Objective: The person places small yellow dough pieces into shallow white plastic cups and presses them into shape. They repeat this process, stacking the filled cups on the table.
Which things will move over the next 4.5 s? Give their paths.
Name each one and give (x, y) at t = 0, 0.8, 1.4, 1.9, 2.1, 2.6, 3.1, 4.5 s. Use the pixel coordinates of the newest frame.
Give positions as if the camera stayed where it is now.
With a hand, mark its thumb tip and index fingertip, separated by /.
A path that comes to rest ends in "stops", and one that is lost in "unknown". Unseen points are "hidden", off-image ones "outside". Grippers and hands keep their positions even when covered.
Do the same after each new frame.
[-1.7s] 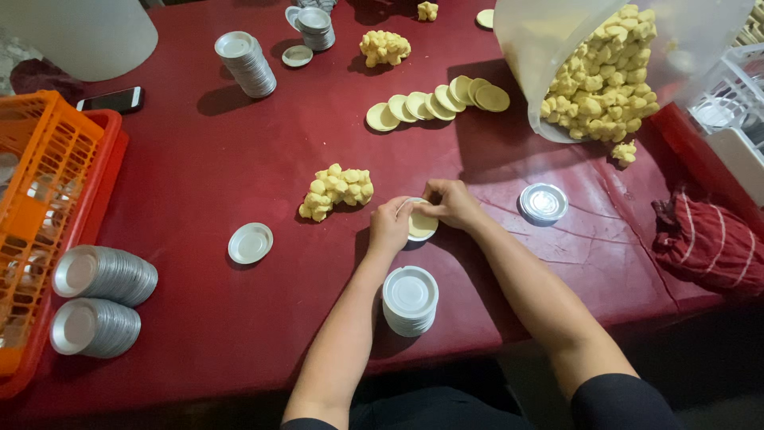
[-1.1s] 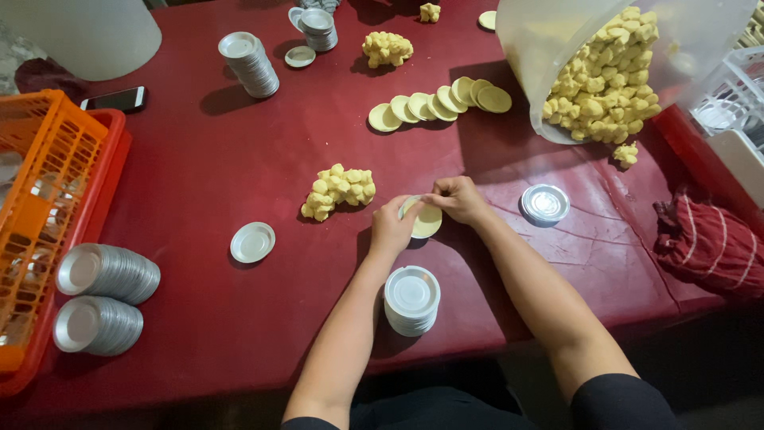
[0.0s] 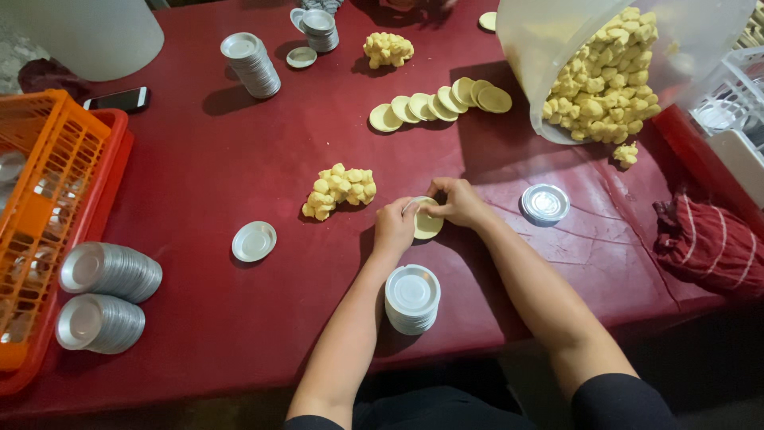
shallow tart cup lined with yellow dough: (423, 219) (424, 219) (428, 217) (429, 203) (424, 185) (425, 157) stops
small yellow dough piece: hidden hidden hidden hidden hidden (381, 187) (399, 188) hidden
left hand: (417, 203)/(418, 198) (416, 203)/(418, 203) (417, 203)/(420, 204) (418, 203)/(422, 201) (417, 206)/(398, 203) (372, 207)/(365, 204) (373, 202)/(365, 200) (381, 204)/(382, 206)
right hand: (422, 207)/(428, 201) (424, 207)/(428, 199) (426, 200)/(432, 198) (439, 177)/(415, 174) (430, 177)/(426, 169) (376, 202)/(374, 174) (388, 192)/(395, 176) (444, 202)/(434, 197)

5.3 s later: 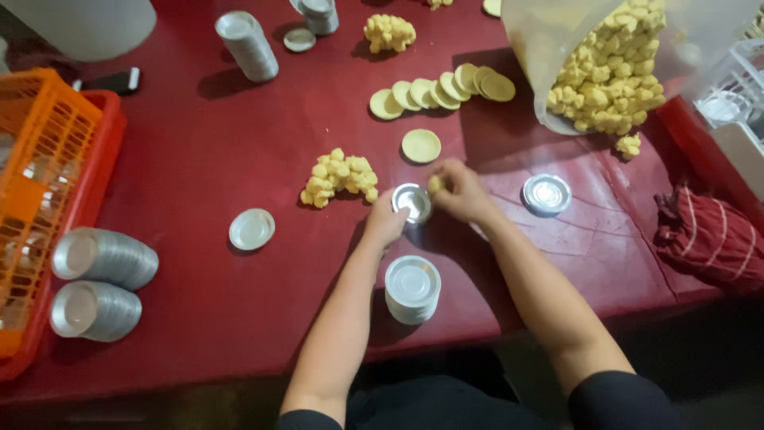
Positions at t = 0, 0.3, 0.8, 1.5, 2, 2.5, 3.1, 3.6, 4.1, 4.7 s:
shallow silver-white tart cup: (411, 203) (406, 204) (411, 205) (415, 208) (418, 211) stops
small yellow dough piece: (436, 184) (419, 205) (414, 206) (416, 208) (421, 214) stops
left hand: (410, 210)/(402, 189) (419, 194)/(411, 196) (412, 192)/(409, 192) (417, 210)/(412, 189) (416, 196)/(414, 189) (412, 197)/(413, 190) (413, 194)/(416, 192) (414, 195)/(418, 195) stops
right hand: (431, 193)/(426, 175) (410, 217)/(404, 192) (416, 208)/(418, 195) (417, 198)/(425, 196) (420, 196)/(428, 196) (421, 197)/(427, 196) (418, 199)/(425, 194) (421, 200)/(426, 194) stops

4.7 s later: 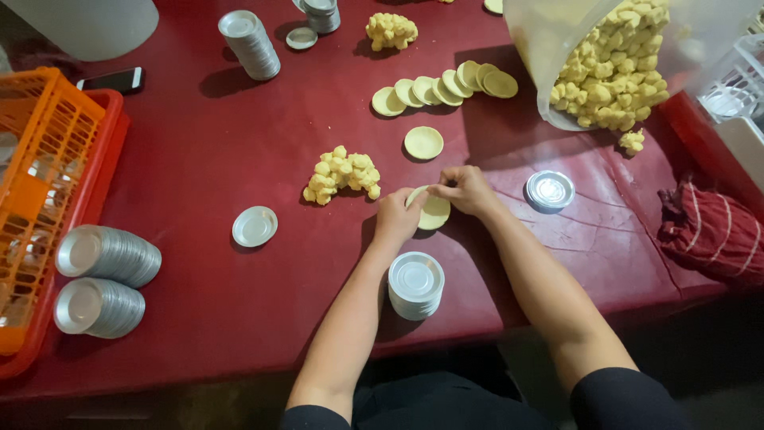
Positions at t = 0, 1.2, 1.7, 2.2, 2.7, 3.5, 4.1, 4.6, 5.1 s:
shallow silver-white tart cup: (429, 208) (433, 199) (456, 140) stops
small yellow dough piece: (430, 209) (433, 199) (456, 140) stops
small yellow dough piece: hidden hidden hidden hidden (381, 184) (428, 199) (440, 206) (446, 196) (452, 186)
small yellow dough piece: hidden hidden hidden hidden hidden hidden (406, 201) (398, 189) (392, 194)
left hand: (422, 191)/(422, 195) (422, 192)/(428, 192) (398, 196)/(382, 197) (372, 188)/(349, 188) (369, 184)/(340, 184) (422, 200)/(414, 192) (422, 210)/(419, 199) (398, 197)/(394, 172) (437, 265)/(436, 251)
right hand: (430, 192)/(436, 191) (437, 170)/(411, 172) (466, 135)/(468, 129) (366, 199)/(377, 169) (382, 193)/(383, 175) (423, 211)/(416, 192) (429, 213)/(428, 207) (447, 168)/(451, 188) (448, 170)/(450, 185)

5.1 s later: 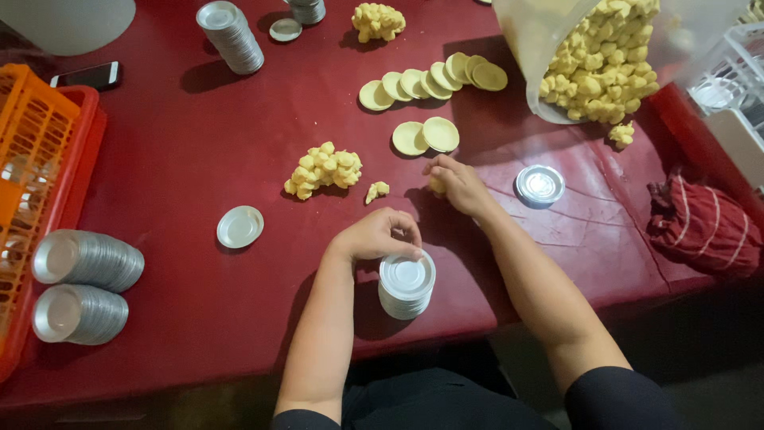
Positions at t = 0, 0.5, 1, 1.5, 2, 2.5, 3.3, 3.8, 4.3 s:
shallow silver-white tart cup: (407, 272) (411, 198) (413, 202) (410, 200) (414, 205) stops
small yellow dough piece: (437, 184) (411, 201) (414, 197) (411, 197) (416, 205) (418, 213) stops
left hand: (420, 264)/(420, 250) (399, 206)/(401, 192) (417, 195)/(411, 191) (419, 208)/(408, 185) (415, 209)/(409, 185) (411, 193)/(411, 188) (411, 192)/(414, 188) stops
right hand: (432, 167)/(434, 183) (411, 210)/(405, 190) (410, 204)/(413, 185) (417, 189)/(422, 191) (416, 193)/(423, 190) (417, 201)/(422, 194) stops

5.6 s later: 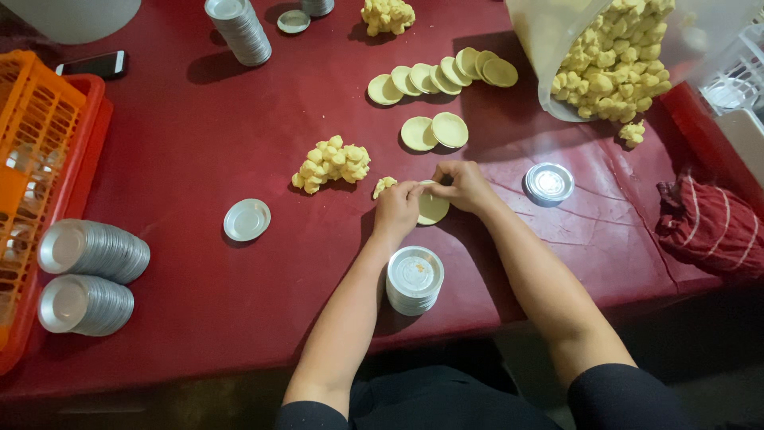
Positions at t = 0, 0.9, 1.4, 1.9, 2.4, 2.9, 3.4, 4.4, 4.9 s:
shallow silver-white tart cup: (427, 202) (430, 192) (462, 144) (465, 125) stops
shallow silver-white tart cup: (415, 271) (415, 271) (415, 271) (415, 271) (415, 267) (428, 215) (404, 187) (409, 192) (412, 193)
small yellow dough piece: (430, 205) (430, 192) (462, 144) (465, 125) stops
small yellow dough piece: (383, 185) (383, 185) (388, 185) (405, 181) (406, 183) (407, 186) (408, 188) (411, 190) (413, 193)
left hand: (420, 186)/(423, 189) (421, 190)/(426, 187) (408, 186)/(390, 176) (402, 188)/(401, 175) (429, 257)/(430, 239) (427, 207)/(431, 206) (409, 192)/(406, 180) (417, 198)/(409, 178) (412, 200)/(410, 178)
right hand: (427, 192)/(431, 183) (434, 169)/(430, 180) (470, 134)/(469, 127) (423, 170)/(419, 146) (437, 169)/(429, 180) (439, 154)/(440, 167) (409, 199)/(401, 177) (415, 177)/(424, 185) (415, 175)/(422, 180)

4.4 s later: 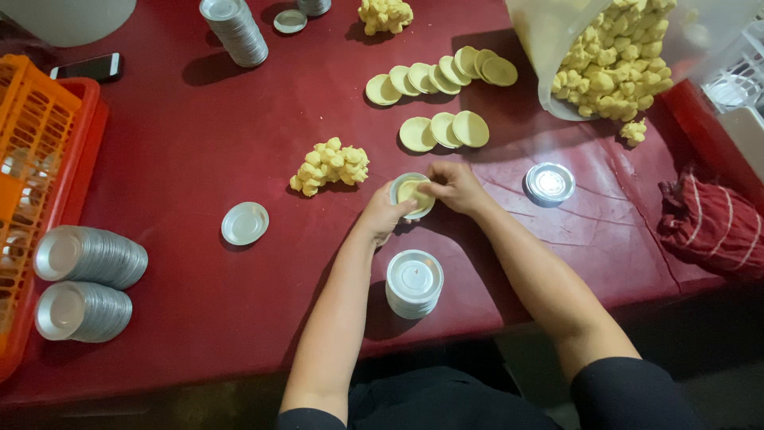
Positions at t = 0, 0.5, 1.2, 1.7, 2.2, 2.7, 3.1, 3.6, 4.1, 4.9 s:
shallow silver-white tart cup: (412, 196) (415, 197) (418, 203) (420, 202) (423, 202) (423, 201) (422, 201) (423, 201) (425, 201) (433, 196)
small yellow dough piece: (414, 195) (416, 197) (422, 205) (424, 205) (425, 204) (426, 204) (425, 204) (427, 204) (428, 204) (434, 196)
left hand: (421, 203)/(413, 182) (415, 205)/(413, 182) (411, 185)/(414, 178) (411, 185)/(415, 180) (411, 187)/(415, 183) (414, 189)/(415, 185) (414, 186)/(417, 186) (414, 187)/(418, 187) (414, 187)/(419, 188) (433, 195)/(431, 162)
right hand: (418, 182)/(427, 190) (418, 179)/(426, 185) (419, 192)/(425, 183) (420, 194)/(425, 184) (423, 195)/(427, 185) (422, 188)/(429, 184) (421, 185)/(428, 183) (423, 185)/(430, 182) (422, 187)/(428, 181) (456, 156)/(418, 146)

